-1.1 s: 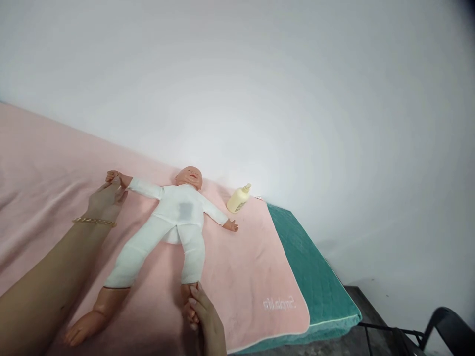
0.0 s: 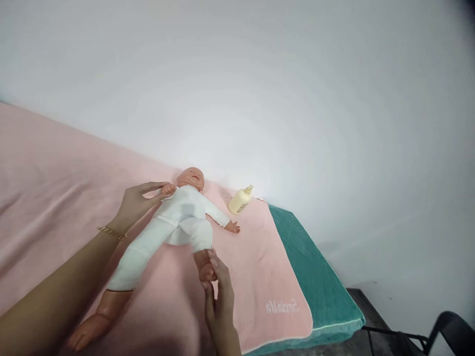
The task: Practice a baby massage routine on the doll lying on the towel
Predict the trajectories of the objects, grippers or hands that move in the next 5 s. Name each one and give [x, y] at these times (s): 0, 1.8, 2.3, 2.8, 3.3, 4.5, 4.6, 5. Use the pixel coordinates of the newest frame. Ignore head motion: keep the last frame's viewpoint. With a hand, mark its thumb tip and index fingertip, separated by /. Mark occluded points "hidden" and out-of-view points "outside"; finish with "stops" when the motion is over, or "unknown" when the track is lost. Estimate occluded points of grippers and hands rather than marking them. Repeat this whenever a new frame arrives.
left hand: [171, 193]/[169, 186] [123, 179]/[127, 180] [170, 192]/[167, 185] [177, 208]/[179, 208] [170, 193]/[168, 187] [146, 177]/[140, 172] [158, 183]/[155, 177] [176, 206]/[177, 203]
right hand: [210, 282]/[212, 261] [189, 324]/[189, 304] [210, 282]/[211, 261] [205, 242]/[207, 223] [206, 269]/[208, 250] [202, 314]/[205, 290] [207, 305]/[211, 281] [212, 254]/[214, 237]

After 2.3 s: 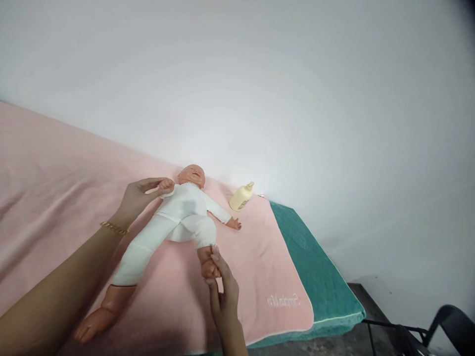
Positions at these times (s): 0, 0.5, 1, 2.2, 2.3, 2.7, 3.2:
left hand: [171, 190]/[168, 183] [178, 205]/[180, 205] [171, 190]/[169, 184] [147, 175]/[141, 169] [159, 181]/[155, 174] [177, 203]/[179, 200] [180, 208]/[180, 209]
right hand: [212, 277]/[212, 257] [207, 239]/[208, 220] [208, 265]/[209, 246] [205, 308]/[207, 285] [209, 299]/[213, 276] [214, 250]/[216, 233] [210, 243]/[213, 226]

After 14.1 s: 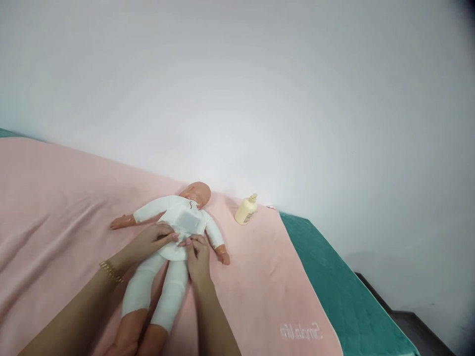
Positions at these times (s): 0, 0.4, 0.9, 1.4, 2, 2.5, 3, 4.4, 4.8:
left hand: [181, 232]/[172, 245] [176, 230]/[179, 235] [180, 225]/[178, 235] [190, 205]/[188, 215] [186, 210]/[190, 211] stops
right hand: [190, 236]/[179, 243] [193, 237]/[182, 240] [196, 229]/[183, 236] [198, 213]/[189, 217] [197, 214]/[189, 214] [197, 213]/[189, 213] [196, 212]/[187, 213] [185, 239]/[176, 252] [180, 238]/[176, 255]

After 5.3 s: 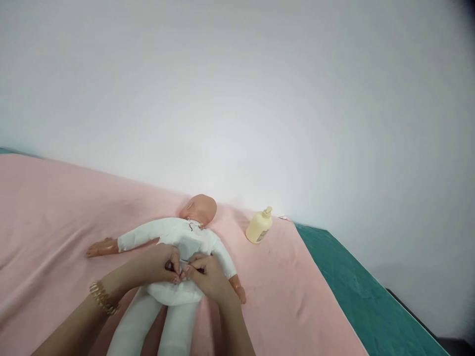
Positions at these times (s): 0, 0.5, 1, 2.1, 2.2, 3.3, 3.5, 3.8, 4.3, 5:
left hand: [177, 278]/[176, 284] [181, 259]/[177, 265] [183, 238]/[185, 240] [189, 246]/[191, 239] [190, 247]/[191, 241] [188, 246]/[193, 230] [188, 247]/[194, 232] [192, 248]/[198, 237] [167, 295]/[170, 293] [173, 284]/[178, 279]
right hand: [180, 264]/[175, 282] [189, 255]/[181, 266] [204, 242]/[196, 243] [193, 242]/[189, 239] [193, 242]/[188, 240] [193, 244]/[191, 232] [193, 244]/[190, 233] [201, 245]/[195, 235] [184, 283]/[176, 308] [184, 276]/[174, 287]

